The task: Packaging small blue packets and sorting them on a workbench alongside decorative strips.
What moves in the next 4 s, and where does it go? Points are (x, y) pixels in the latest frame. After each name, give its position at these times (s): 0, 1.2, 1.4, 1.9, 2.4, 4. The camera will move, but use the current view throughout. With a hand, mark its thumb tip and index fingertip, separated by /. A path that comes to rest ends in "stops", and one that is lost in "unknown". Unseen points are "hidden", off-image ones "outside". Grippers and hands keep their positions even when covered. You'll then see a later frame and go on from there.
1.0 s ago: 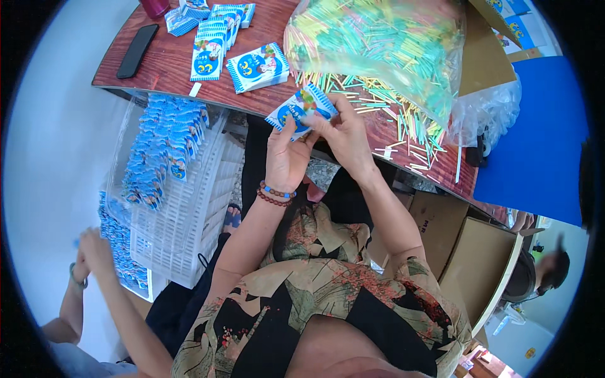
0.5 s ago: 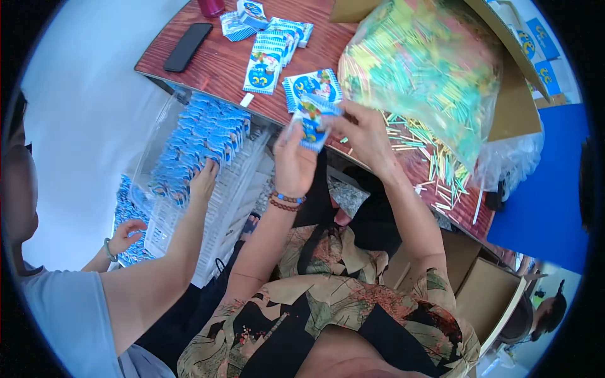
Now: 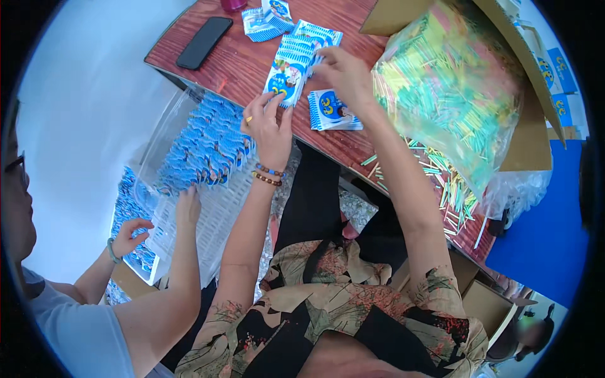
blue and white packet: (335, 109) (365, 158) (361, 173) (359, 174) (366, 184) (362, 190)
left hand: (290, 110)/(283, 97) (346, 149)/(355, 143) (353, 170)/(359, 166) (348, 164)/(353, 164) (349, 175)/(360, 179) (350, 179)/(359, 185)
right hand: (314, 67)/(320, 57) (381, 163)/(375, 152) (377, 179)/(375, 176) (377, 174)/(372, 174) (377, 207)/(385, 188) (444, 148)/(445, 133)

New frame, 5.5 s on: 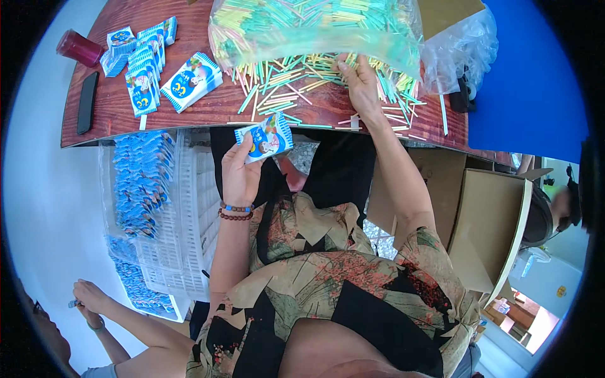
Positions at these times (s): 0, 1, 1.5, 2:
small bunch of colored sticks: (348, 61) (343, 52) (341, 47) (329, 70)
right hand: (340, 64)/(337, 58) (337, 72)/(326, 51) (332, 58)/(331, 47) (319, 73)/(319, 66)

